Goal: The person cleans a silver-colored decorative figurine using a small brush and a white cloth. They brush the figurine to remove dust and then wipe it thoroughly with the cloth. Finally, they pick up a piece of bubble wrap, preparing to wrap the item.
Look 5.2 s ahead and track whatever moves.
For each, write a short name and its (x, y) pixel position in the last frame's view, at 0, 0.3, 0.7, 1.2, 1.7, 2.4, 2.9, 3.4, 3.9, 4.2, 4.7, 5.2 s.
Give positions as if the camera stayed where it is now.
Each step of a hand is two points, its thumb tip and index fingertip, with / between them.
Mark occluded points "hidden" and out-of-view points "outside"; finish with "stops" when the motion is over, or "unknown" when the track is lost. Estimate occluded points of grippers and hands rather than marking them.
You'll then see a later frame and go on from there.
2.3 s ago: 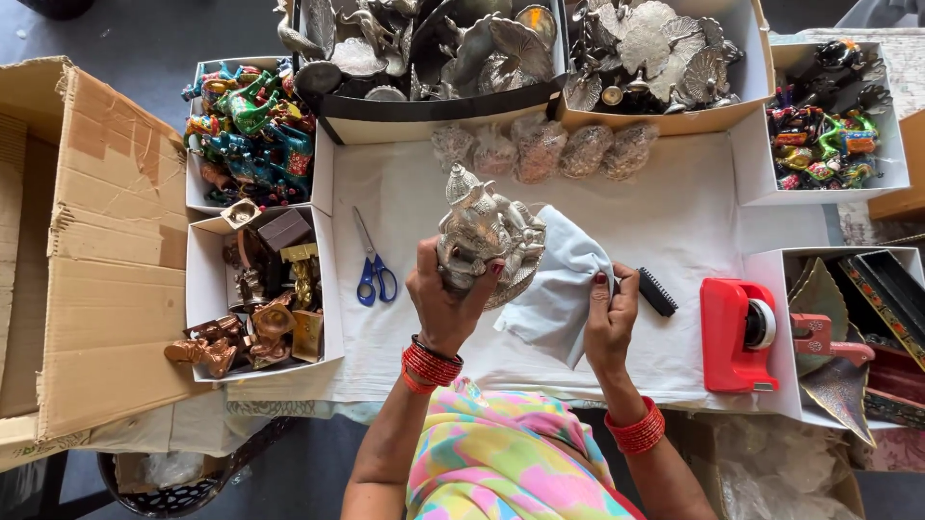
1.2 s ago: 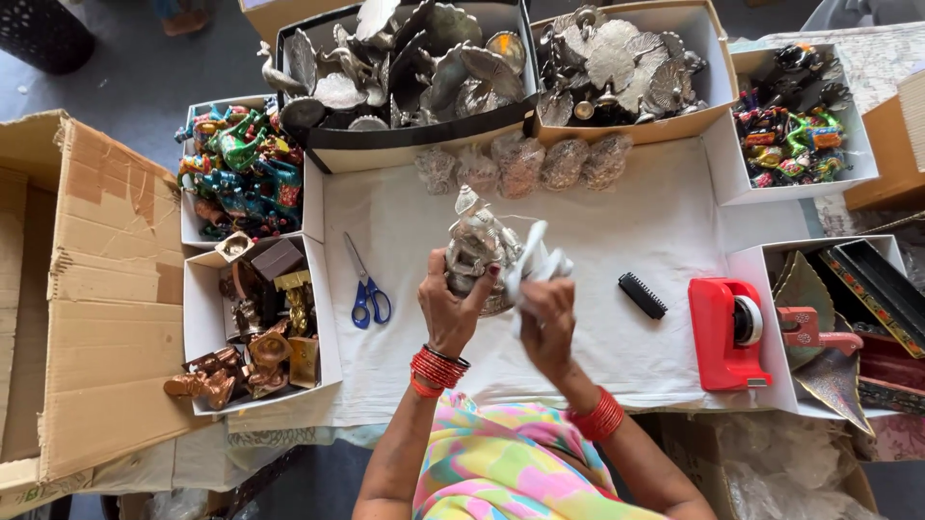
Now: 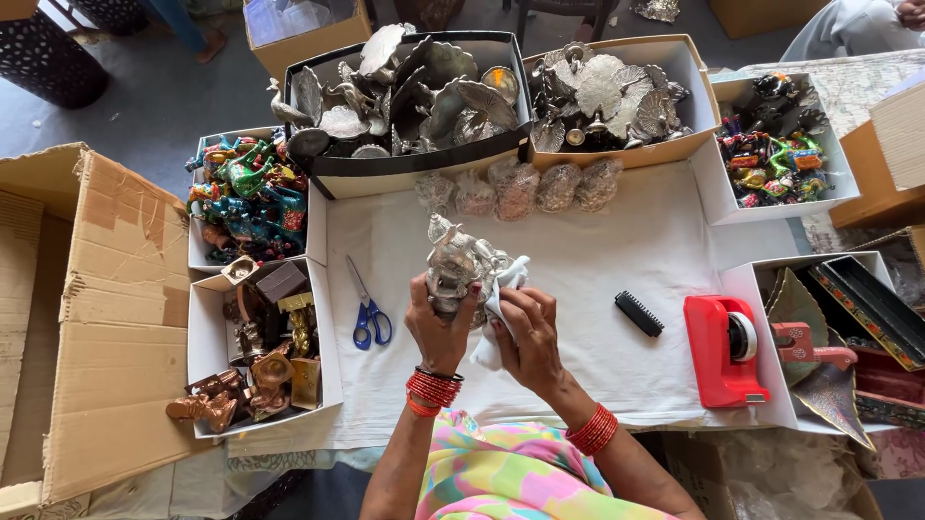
silver Ganesha figurine: (462, 267) (462, 272) (471, 279) (474, 283) (489, 299) (487, 287) (500, 297) (500, 302) (486, 297) (486, 284) (472, 295) (471, 297)
white cleaning cloth: (502, 296) (502, 291) (524, 362) (534, 276) (531, 285) (532, 293) (541, 282) (543, 306) (527, 367) (522, 329) (496, 283) (499, 288)
left hand: (478, 285)/(444, 273) (480, 289)/(443, 272) (479, 297)/(445, 280) (480, 303)/(451, 286) (491, 320)/(468, 287) (492, 306)/(474, 285) (500, 314)/(482, 294) (496, 315)/(481, 293) (460, 299)/(456, 268) (452, 280)/(475, 266) (462, 285)/(479, 269) (464, 290)/(472, 264)
right hand: (495, 317)/(498, 300) (507, 311)/(502, 298) (541, 324)/(533, 323) (553, 293)/(551, 285) (528, 262)/(519, 261) (537, 298)/(530, 266) (536, 273)/(525, 250) (542, 276)/(526, 256) (543, 307)/(533, 287) (530, 311)/(524, 291) (504, 300)/(499, 276) (502, 305)/(504, 280)

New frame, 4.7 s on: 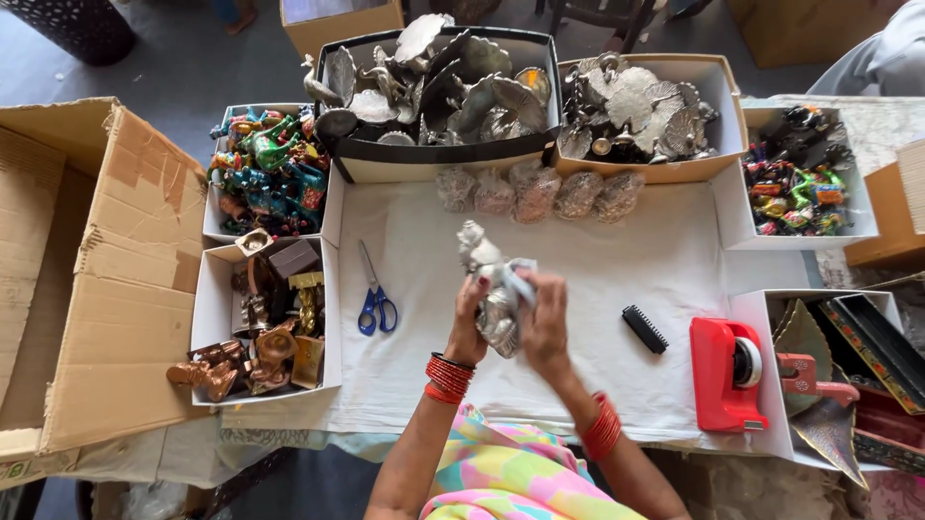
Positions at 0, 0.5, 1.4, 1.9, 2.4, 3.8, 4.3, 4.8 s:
silver Ganesha figurine: (490, 292) (489, 293) (501, 313) (487, 313) (485, 315) (507, 292) (486, 281) (484, 282)
white cleaning cloth: (516, 282) (518, 287) (522, 270) (482, 275) (509, 310) (543, 316) (533, 313) (531, 302)
left hand: (482, 280)/(498, 267) (485, 285)/(492, 261) (483, 291)/(513, 288) (479, 308)/(497, 289) (467, 297)/(498, 288) (455, 304)/(492, 289) (472, 300)/(457, 279) (481, 306)/(451, 280)
right hand: (522, 300)/(521, 275) (519, 305)/(524, 279) (525, 284)/(521, 266) (494, 283)/(490, 275) (519, 318)/(512, 298) (540, 294)/(534, 282) (525, 310)/(548, 294) (525, 307)/(530, 283)

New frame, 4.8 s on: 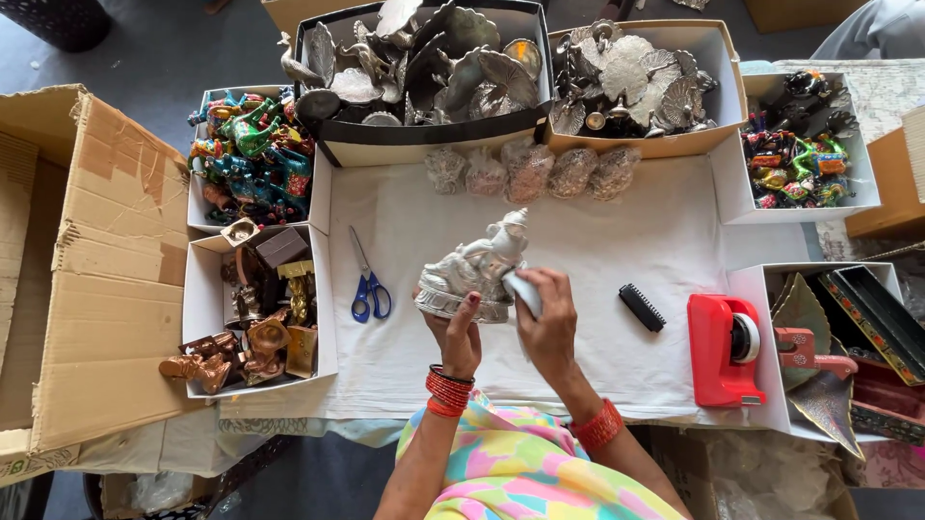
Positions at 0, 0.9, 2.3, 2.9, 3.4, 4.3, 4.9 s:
silver Ganesha figurine: (474, 272) (470, 266) (487, 285) (482, 283) (487, 287) (497, 285) (505, 297)
white cleaning cloth: (522, 292) (521, 283) (535, 233) (537, 240) (545, 249) (526, 253) (514, 256)
left hand: (472, 296)/(440, 270) (472, 290)/(430, 269) (485, 304)/(450, 276) (496, 309)/(450, 278) (468, 302)/(470, 283) (466, 296)/(475, 283) (483, 295)/(445, 271)
right hand: (516, 296)/(521, 272) (520, 287)/(516, 264) (542, 214)/(524, 210) (555, 218)/(525, 214) (554, 236)/(535, 224) (543, 281)/(547, 257) (533, 277)/(509, 270)

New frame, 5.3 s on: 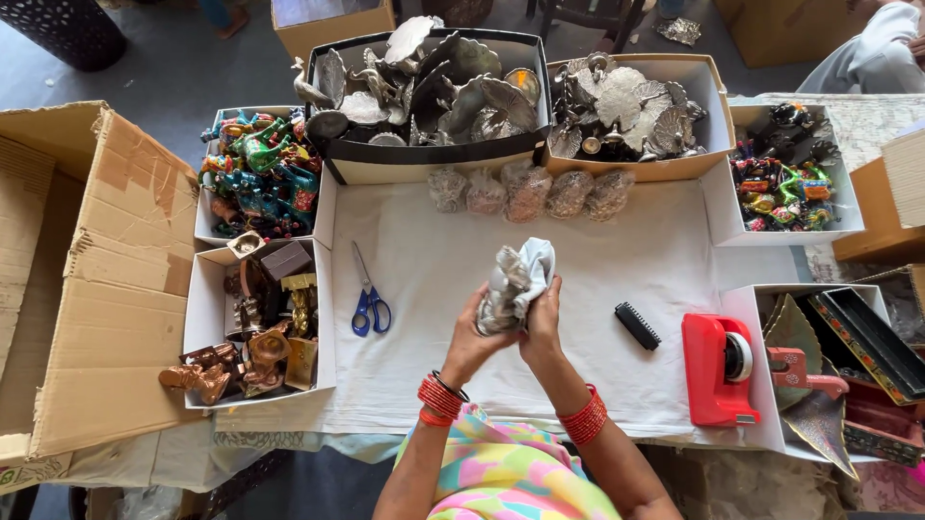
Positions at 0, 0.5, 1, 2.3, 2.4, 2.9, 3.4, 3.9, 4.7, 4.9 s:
silver Ganesha figurine: (503, 293) (472, 283) (476, 289) (468, 290) (467, 293) (454, 288) (470, 299) (468, 293) (511, 268) (524, 280)
white cleaning cloth: (535, 269) (560, 272) (520, 284) (481, 320) (483, 323) (548, 321) (518, 291) (519, 321) (603, 349) (607, 352)
left hand: (524, 336)/(497, 281) (486, 332)/(481, 295) (489, 340)/(483, 297) (483, 344)/(478, 302) (482, 347)/(477, 302) (458, 337)/(454, 290) (475, 348)/(472, 304) (472, 337)/(471, 302) (512, 297)/(510, 279) (504, 283)/(517, 285)
right hand: (552, 278)/(537, 270) (574, 274)/(586, 254) (533, 304)/(526, 289) (502, 335)/(482, 317) (503, 335)/(485, 314) (559, 326)/(552, 302) (535, 290)/(514, 269) (536, 322)/(523, 295) (604, 366)/(598, 337) (604, 369)/(599, 340)

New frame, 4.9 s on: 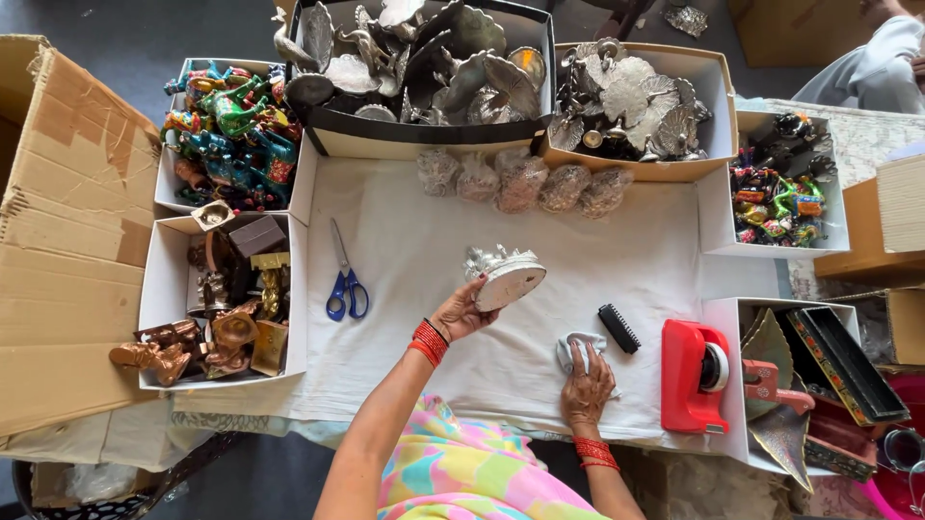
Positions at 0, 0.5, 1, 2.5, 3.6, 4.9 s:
silver Ganesha figurine: (504, 276) (491, 275) (493, 286) (484, 251) (492, 263) (492, 263)
white cleaning cloth: (581, 354) (576, 338) (526, 243) (573, 345) (604, 366) (604, 366)
left hand: (483, 279)/(496, 281) (471, 281)/(495, 292) (478, 289)/(497, 295) (471, 281)/(484, 247) (421, 344)/(433, 324) (569, 434)/(585, 374)
right hand: (576, 371)/(575, 342) (578, 368)/(576, 339) (537, 268)/(540, 238) (579, 388)/(578, 361) outside (639, 417)/(619, 399)

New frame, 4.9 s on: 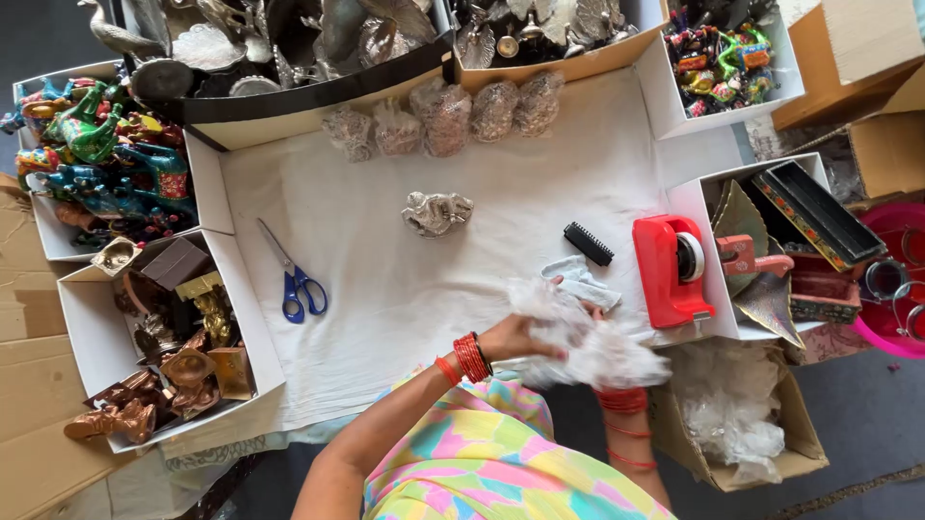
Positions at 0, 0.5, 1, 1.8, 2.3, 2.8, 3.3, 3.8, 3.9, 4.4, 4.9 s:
small bubble wrap piece: (546, 311) (443, 246) (424, 265) (452, 346) (435, 336) (447, 330) (478, 321) hidden hidden hidden hidden
crumpled plastic wrap piece: (614, 355) (502, 303) (577, 287) (716, 388) hidden hidden hidden hidden hidden hidden hidden
long bubble wrap sheet: hidden hidden hidden hidden hidden (723, 386) (708, 360) (493, 293) (474, 296) (446, 296) (491, 320)
left hand: (558, 360)/(562, 297) (467, 274)/(464, 270) (412, 268)/(408, 251) (442, 338)/(444, 333) (432, 339)/(428, 329) (438, 333)/(430, 318) (460, 320)/(465, 300) (477, 324)/(482, 300) (472, 331)/(475, 299) (439, 307)/(448, 305) (470, 328)/(482, 334)
right hand: (627, 320)/(605, 308) (576, 307)/(555, 278) (599, 279)/(600, 256) (694, 369)/(698, 361) (672, 340)/(686, 337) (744, 396)/(752, 402) (775, 376)/(753, 341) (554, 259)/(528, 254) (533, 257)/(505, 255) (473, 333)/(479, 291) (543, 356)/(533, 338)

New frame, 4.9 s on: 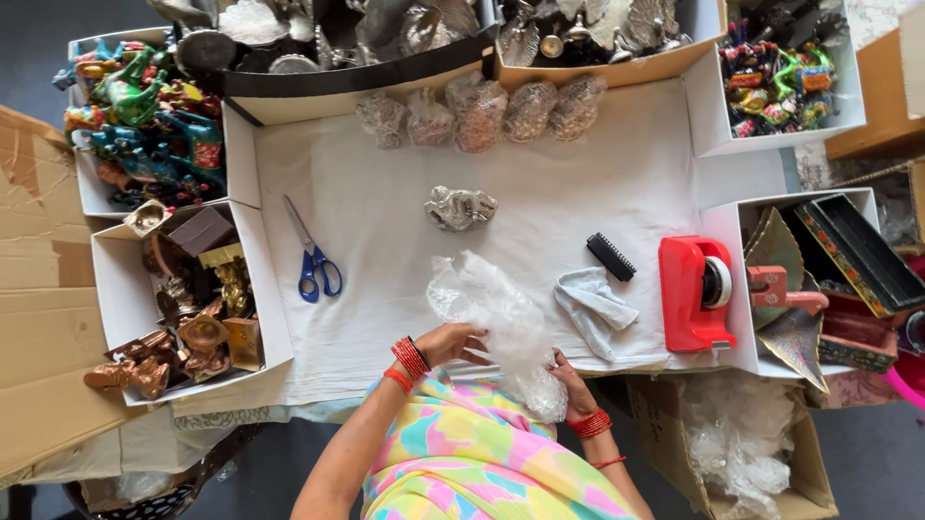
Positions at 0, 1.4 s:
long bubble wrap sheet: (502, 325) (496, 343)
left hand: (480, 331)/(491, 338) (412, 273)/(443, 245)
right hand: (550, 368)/(542, 348) (590, 405)/(584, 380)

